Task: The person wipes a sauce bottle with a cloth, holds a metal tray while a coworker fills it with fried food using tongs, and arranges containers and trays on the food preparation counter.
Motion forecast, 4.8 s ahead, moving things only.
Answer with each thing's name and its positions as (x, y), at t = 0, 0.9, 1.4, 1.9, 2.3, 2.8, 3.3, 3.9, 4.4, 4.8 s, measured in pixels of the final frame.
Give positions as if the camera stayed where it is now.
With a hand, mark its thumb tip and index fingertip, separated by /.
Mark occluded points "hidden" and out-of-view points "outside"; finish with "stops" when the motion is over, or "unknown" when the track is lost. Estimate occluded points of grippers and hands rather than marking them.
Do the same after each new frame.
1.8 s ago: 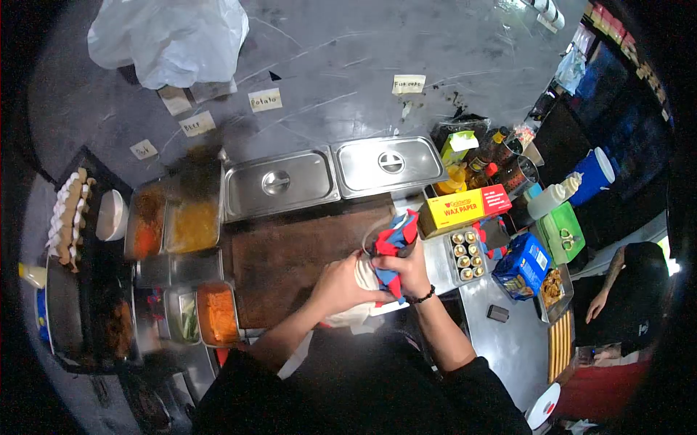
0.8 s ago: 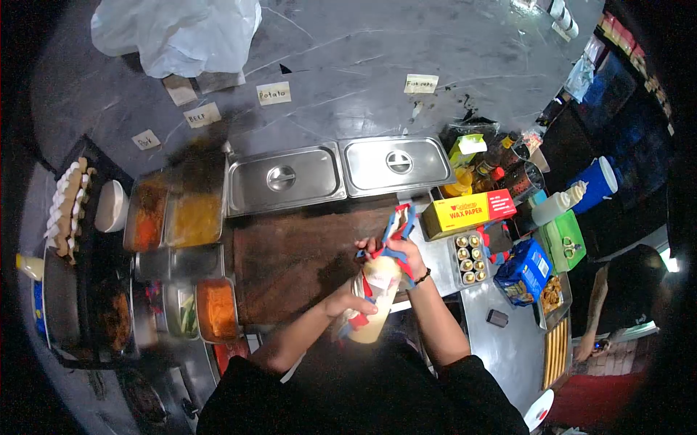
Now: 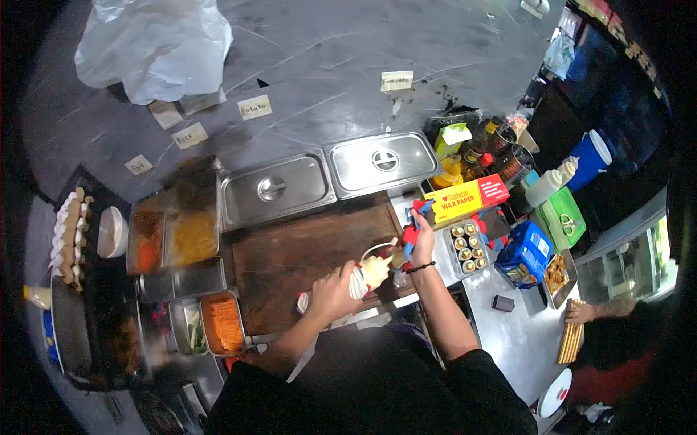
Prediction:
squeeze bottle of pale yellow sauce: (363, 278) (316, 286) (441, 332) (528, 398) (548, 388) (559, 323) (531, 197) stops
dark cloth with red and blue trim: (415, 231) (355, 223) (395, 242) stops
white cloth with red and blue trim: (327, 295) (307, 314) (373, 348) (456, 397) (482, 389) (513, 338) (521, 211) (506, 211) (412, 254) (454, 259)
clear plastic tray of sushi rolls: (467, 248) (467, 248) (467, 248) (467, 248) (467, 248) (467, 248) (467, 248) (467, 248) (479, 253) (514, 300)
left hand: (358, 296)/(351, 261) (332, 300)/(301, 270) (430, 342)/(452, 327) (516, 405)/(524, 393) (544, 393)/(546, 383) (560, 320)/(559, 315) (537, 205)/(530, 184) (523, 205)/(520, 182) (458, 239)/(459, 217) (519, 245)/(507, 246)
right hand: (417, 208)/(414, 213) (371, 234)/(373, 208) (499, 283)/(481, 270) (570, 371)/(566, 361) (578, 366)/(581, 359) (584, 316)/(581, 301) (555, 329)/(559, 327) (478, 285)/(475, 285) (482, 277)/(479, 283) (513, 330)/(512, 330)

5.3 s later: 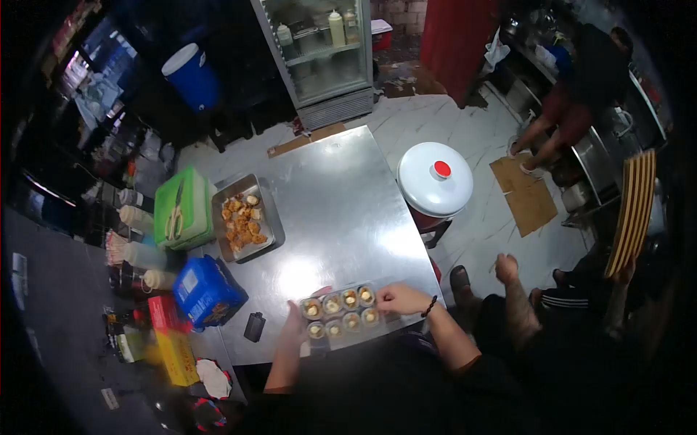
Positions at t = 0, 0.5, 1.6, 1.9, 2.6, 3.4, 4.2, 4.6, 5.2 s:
clear plastic tray of sushi rolls: (341, 313) (360, 292) (362, 296) (362, 296) (362, 296) (403, 313) (310, 343) (280, 313) (281, 305)
yellow and red wax paper box: (172, 339) (172, 339) (170, 342) (174, 354) (268, 377) (306, 288) (320, 275) stops
blue plastic food package: (208, 291) (208, 291) (208, 291) (208, 291) (208, 291) (208, 291) (208, 291) (203, 292) (191, 317)
left hand: (287, 296)/(331, 286) (325, 320)/(330, 314) (177, 366)/(159, 360) (172, 372)/(159, 366) (263, 409)/(248, 386) (332, 322)/(299, 314) (253, 360)/(243, 355) (197, 293)/(166, 296) (185, 326)/(164, 322)
right hand: (378, 302)/(381, 304) (390, 289)/(393, 293) (389, 376)/(389, 363) (377, 378)/(377, 365) (394, 305)/(393, 306) (428, 312)/(433, 314) (342, 336)/(342, 338) (307, 322)/(310, 330) (303, 340)/(308, 333)

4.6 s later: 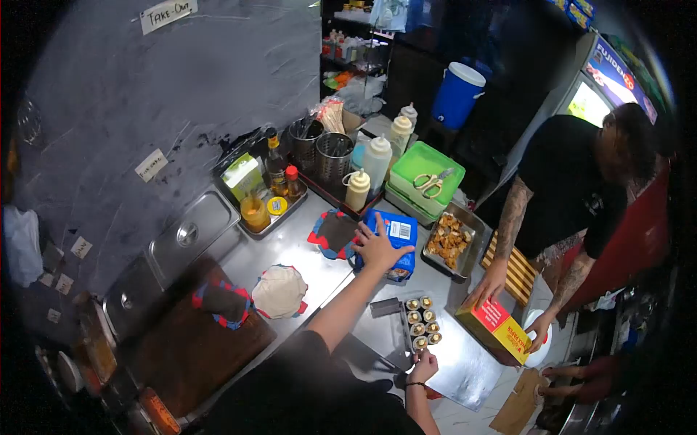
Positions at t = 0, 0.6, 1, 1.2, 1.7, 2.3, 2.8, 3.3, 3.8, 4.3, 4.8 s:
white cloth with red and blue trim: (280, 291) (280, 291) (280, 291) (280, 291) (280, 291) (280, 291) (280, 291) (295, 273) (307, 258) (280, 294) (253, 265)
blue plastic food package: (388, 245) (369, 250) (210, 365) (170, 386) hidden hidden hidden hidden hidden hidden hidden
left hand: (410, 247)/(374, 211) (370, 252)/(344, 221) (232, 371)/(197, 345) (197, 389)/(172, 365) unknown
right hand: (426, 346)/(423, 353) (419, 356)/(426, 355) (384, 369)/(386, 361) (358, 372)/(358, 362) unknown

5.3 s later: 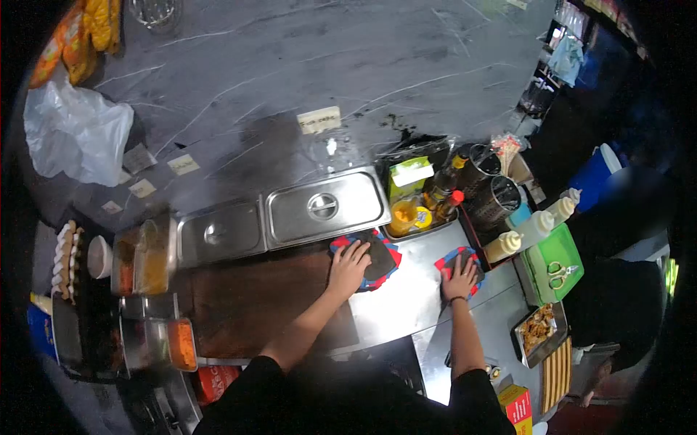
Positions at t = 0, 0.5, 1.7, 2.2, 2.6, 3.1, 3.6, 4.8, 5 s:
dark cloth with red and blue trim: (460, 271) (443, 272) (219, 235) (397, 295) (386, 304) stops
small black rectangular device: (459, 362) (459, 362) (459, 362) (459, 362) (459, 362) (459, 362) (459, 362) (403, 334) (416, 352)
left hand: (366, 265)/(363, 258) (354, 293)/(354, 284) (217, 258)/(196, 247) (216, 262)/(205, 249) (290, 372)/(299, 350) (410, 425)/(428, 424) (456, 405)/(459, 397) (402, 344)/(398, 330) (415, 360)/(414, 347)
right hand: (444, 268)/(460, 253) (451, 260)/(447, 258) (216, 250)/(202, 241) (363, 310)/(372, 294) (313, 350)/(300, 340) outside/(402, 432) (448, 421)/(453, 418) (429, 333)/(428, 331) (429, 355)/(431, 351)

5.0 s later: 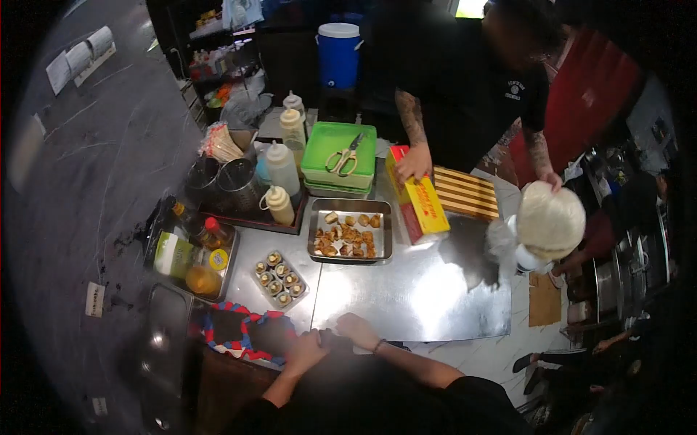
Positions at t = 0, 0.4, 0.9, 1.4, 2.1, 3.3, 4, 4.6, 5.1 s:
small black rectangular device: (326, 338) (340, 300) stops
left hand: (329, 345)/(317, 339) (346, 307)/(339, 299) (373, 319)/(367, 315) (379, 304)/(373, 311) stops
right hand: (338, 327)/(338, 321) (411, 342)/(410, 337) (496, 324)/(497, 322) (502, 314)/(502, 314) stops

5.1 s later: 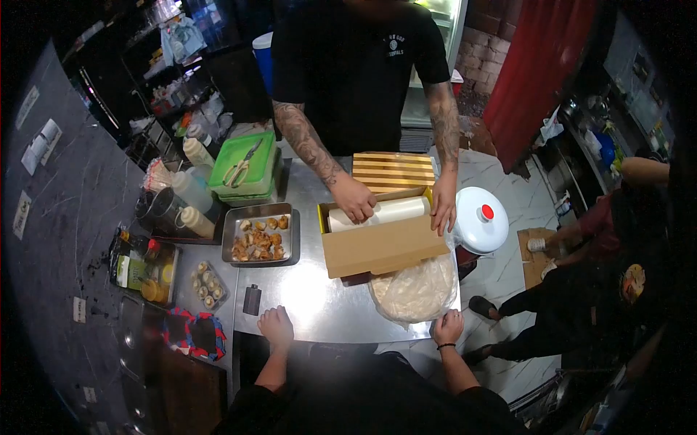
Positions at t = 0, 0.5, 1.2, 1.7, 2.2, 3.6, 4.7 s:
left hand: (280, 304)/(279, 313) (280, 306)/(280, 312) (280, 306)/(280, 312) (280, 306)/(279, 312) (280, 306)/(279, 312) (275, 310)/(275, 315) (320, 354)/(317, 355)
right hand: (441, 314)/(445, 314) (442, 313)/(445, 314) (442, 313)/(445, 314) (442, 314)/(446, 315) (442, 314)/(445, 315) (436, 316)/(445, 310) (400, 428)/(402, 430)

